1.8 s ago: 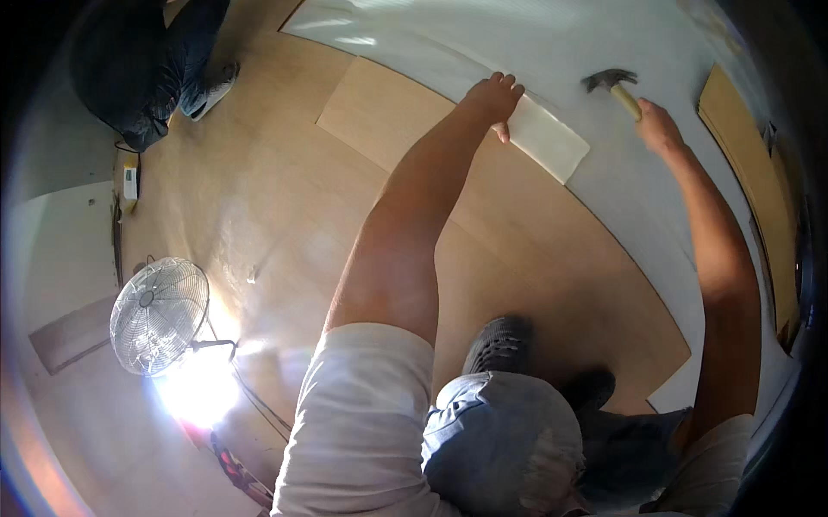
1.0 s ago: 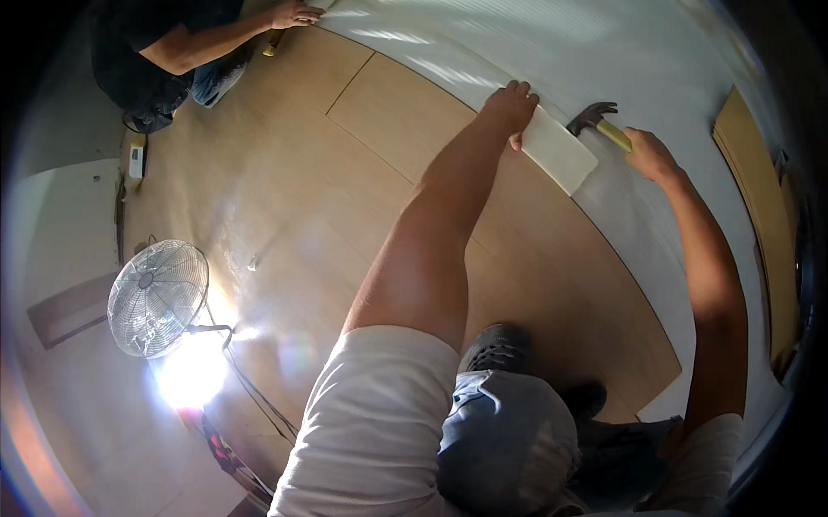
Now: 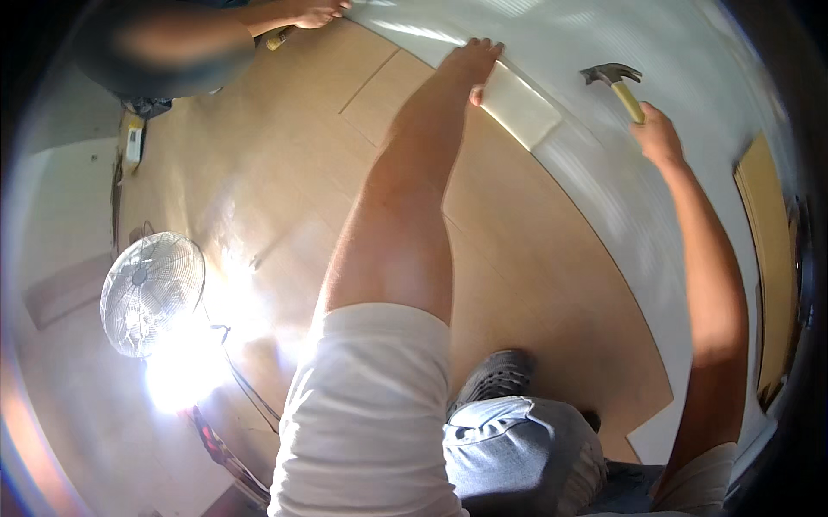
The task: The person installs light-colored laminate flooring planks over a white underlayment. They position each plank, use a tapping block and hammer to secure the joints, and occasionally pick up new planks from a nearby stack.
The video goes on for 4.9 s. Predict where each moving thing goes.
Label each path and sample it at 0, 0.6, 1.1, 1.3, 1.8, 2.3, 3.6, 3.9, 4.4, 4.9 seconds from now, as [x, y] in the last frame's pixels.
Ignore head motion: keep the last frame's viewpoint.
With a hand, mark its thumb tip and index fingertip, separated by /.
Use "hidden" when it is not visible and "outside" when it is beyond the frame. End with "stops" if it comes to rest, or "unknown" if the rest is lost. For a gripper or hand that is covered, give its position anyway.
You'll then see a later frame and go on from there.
claw hammer with yellow handle: [624, 93] [694, 230] [705, 274] [689, 245] [688, 318] [576, 423] [571, 439] [570, 440] [608, 453] [645, 434]
white tapping block: [514, 102] [518, 113] [629, 255] [637, 262] [640, 283] [638, 291] [641, 392] [643, 397] [650, 399] [650, 395]
left hand: [473, 94]/[499, 49] [473, 110]/[497, 71] [604, 256]/[626, 209] [614, 266]/[634, 222] [616, 286]/[647, 250] [616, 299]/[649, 272] [660, 377]/[661, 398] [639, 388]/[654, 405] [603, 415]/[643, 401] [606, 410]/[645, 398]
right hand: [639, 130]/[638, 116] [695, 260]/[699, 241] [717, 290]/[717, 289] [701, 280]/[699, 276] [675, 374]/[676, 368] [567, 433]/[561, 432] [562, 444]/[571, 446] [563, 443]/[572, 445] [604, 451]/[607, 452] [635, 438]/[635, 439]

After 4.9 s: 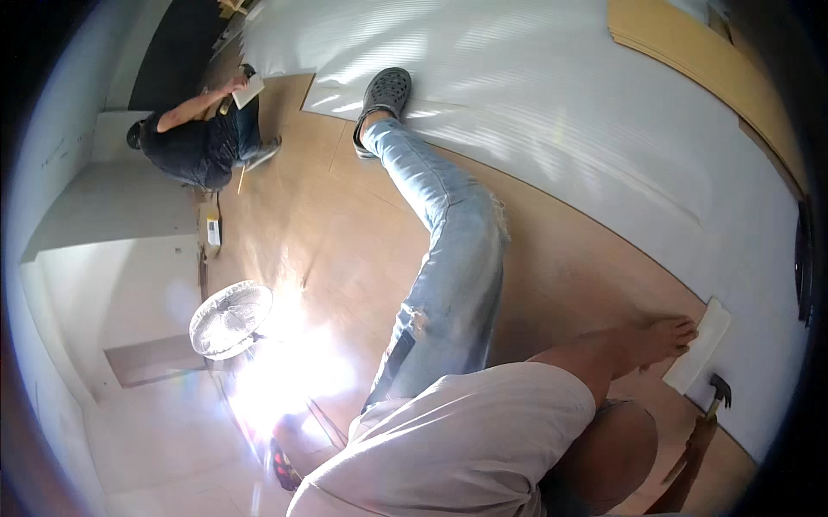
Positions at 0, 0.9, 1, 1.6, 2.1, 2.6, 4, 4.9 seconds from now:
claw hammer with yellow handle: [713, 407] [709, 392] [705, 394] [710, 382] [713, 382] [722, 360] [539, 274] [539, 274]
white tapping block: [697, 345] [700, 346] [694, 345] [697, 338] [700, 338] [544, 287] stops
left hand: [642, 368]/[687, 347] [646, 365]/[691, 343] [644, 363]/[689, 340] [649, 361]/[690, 339] [648, 361]/[690, 339] [613, 282]/[625, 263] [360, 142]/[357, 129] [357, 144]/[351, 123]
right hand: [702, 414]/[702, 416] [703, 400]/[699, 406] [700, 398]/[699, 403] [704, 400]/[704, 397] [702, 390]/[703, 388] [710, 353]/[716, 352] [608, 354]/[624, 351] [596, 322]/[601, 330]

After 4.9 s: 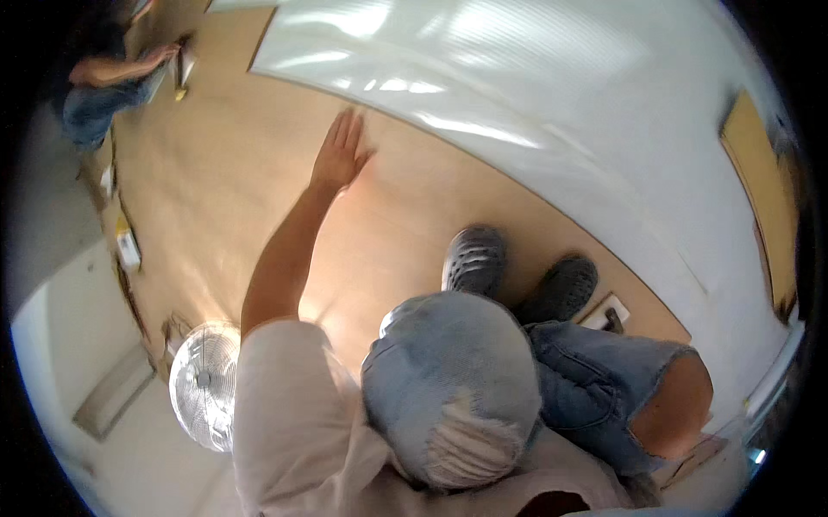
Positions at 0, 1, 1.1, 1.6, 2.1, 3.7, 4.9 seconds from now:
light wood laminate plank: [763, 194] [763, 194] [776, 185] [765, 168] [777, 212] hidden [586, 199]
left hand: [370, 150]/[358, 117] [493, 63]/[500, 36] [511, 51]/[518, 27] [518, 39]/[516, 17] [594, 78]/[593, 63] unknown
right hand: [621, 335]/[620, 337] [699, 138]/[706, 144] [701, 129]/[719, 138] [688, 122]/[708, 125] [641, 133]/[667, 124] unknown

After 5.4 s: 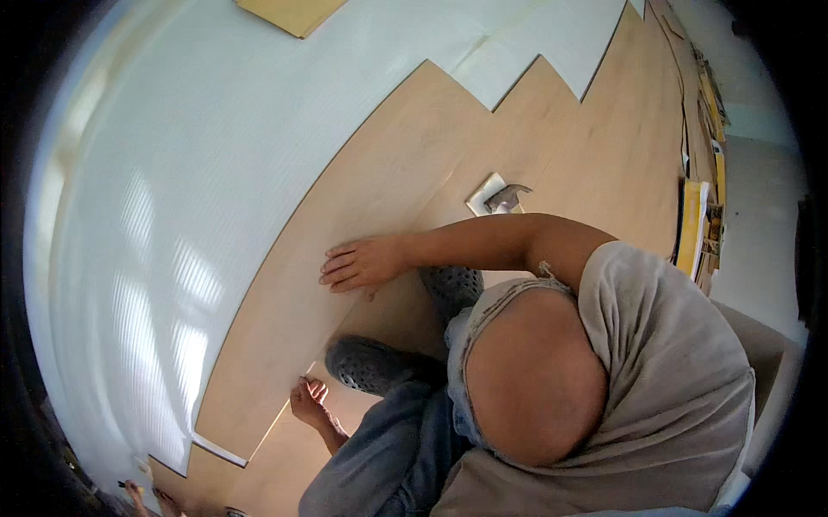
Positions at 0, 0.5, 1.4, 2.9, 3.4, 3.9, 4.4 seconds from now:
light wood laminate plank: [334, 239] [337, 237] [343, 245] [364, 207] [321, 244] [310, 253] [322, 234]
left hand: [299, 378]/[308, 382] [297, 380]/[307, 388] [248, 338]/[232, 338] [245, 253]/[250, 269] [209, 312]/[223, 322] [210, 323]/[218, 330] [213, 303]/[220, 313]
right hand: [372, 301]/[333, 290] [366, 300]/[331, 289] [319, 181]/[318, 169] [364, 68]/[388, 74] [300, 138]/[331, 140] [293, 151]/[327, 154] [313, 141]/[330, 140]

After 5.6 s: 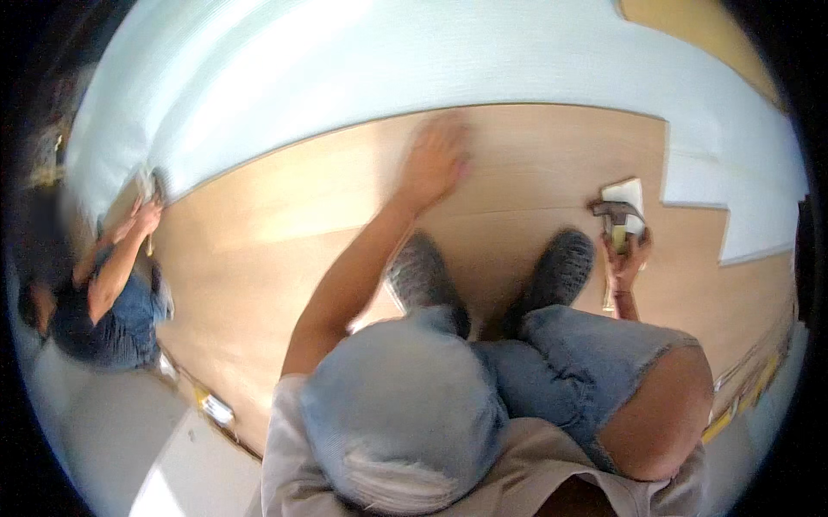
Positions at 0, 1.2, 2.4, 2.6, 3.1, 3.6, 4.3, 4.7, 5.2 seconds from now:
claw hammer with yellow handle: [617, 233] [603, 88] [399, 37] [397, 39] [532, 20] [569, 47] [628, 253] [634, 248] [632, 244]
white tapping block: [624, 211] [336, 113] [356, 117] [354, 116] [496, 102] [518, 102] [499, 100] [530, 97] [647, 155]
left hand: [465, 158]/[465, 126] [317, 143]/[312, 82] [338, 147]/[315, 97] [334, 147]/[312, 97] [466, 134]/[440, 79] [489, 132]/[463, 89] [478, 133]/[464, 82] [500, 131]/[491, 78] [629, 129]/[660, 132]
right hand: [606, 237]/[630, 226] [639, 116]/[640, 91] [436, 29]/[423, 21] [438, 34]/[424, 25] [573, 8]/[570, 7] [614, 65]/[612, 59] [626, 271]/[631, 266] [627, 259]/[638, 248] [620, 258]/[634, 249]

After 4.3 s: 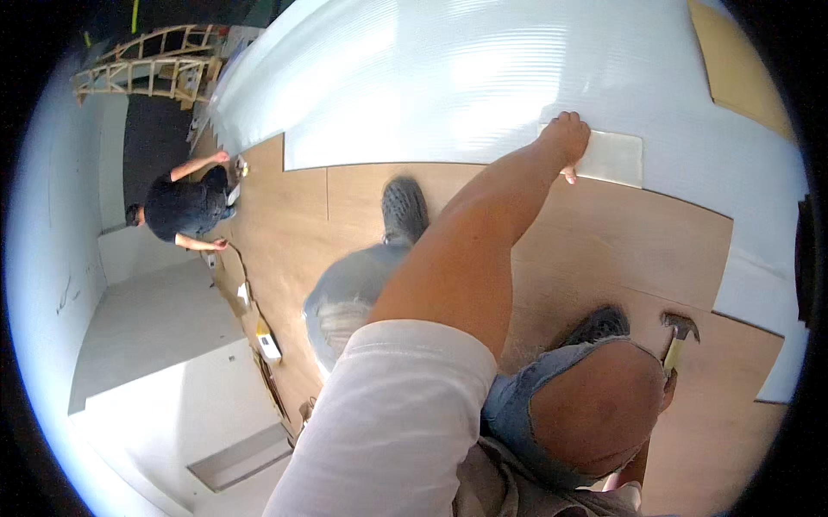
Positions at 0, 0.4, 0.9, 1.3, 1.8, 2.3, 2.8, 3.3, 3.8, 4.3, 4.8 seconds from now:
claw hammer with yellow handle: [673, 352] [675, 346] [666, 337] [663, 337] [669, 339] [765, 353] [778, 364] [788, 345] [781, 331] [770, 310] [773, 310]
white tapping block: [596, 155] [618, 160] [721, 255] [730, 269] [739, 263] [748, 270] [756, 277] [770, 274] [748, 262] [746, 259] [745, 255]
left hand: [572, 180]/[573, 130] [589, 184]/[595, 134] [710, 222]/[739, 235] [728, 231]/[751, 253] [681, 295]/[730, 270] unknown
right hand: [663, 369]/[671, 366] [667, 354]/[681, 348] [659, 349]/[675, 345] [656, 349]/[672, 347] [660, 351]/[677, 349] [754, 357]/[755, 361] [769, 342]/[771, 340] [768, 325]/[773, 319] [761, 319]/[763, 315] [768, 320]/[768, 320] [762, 314]/[767, 309]

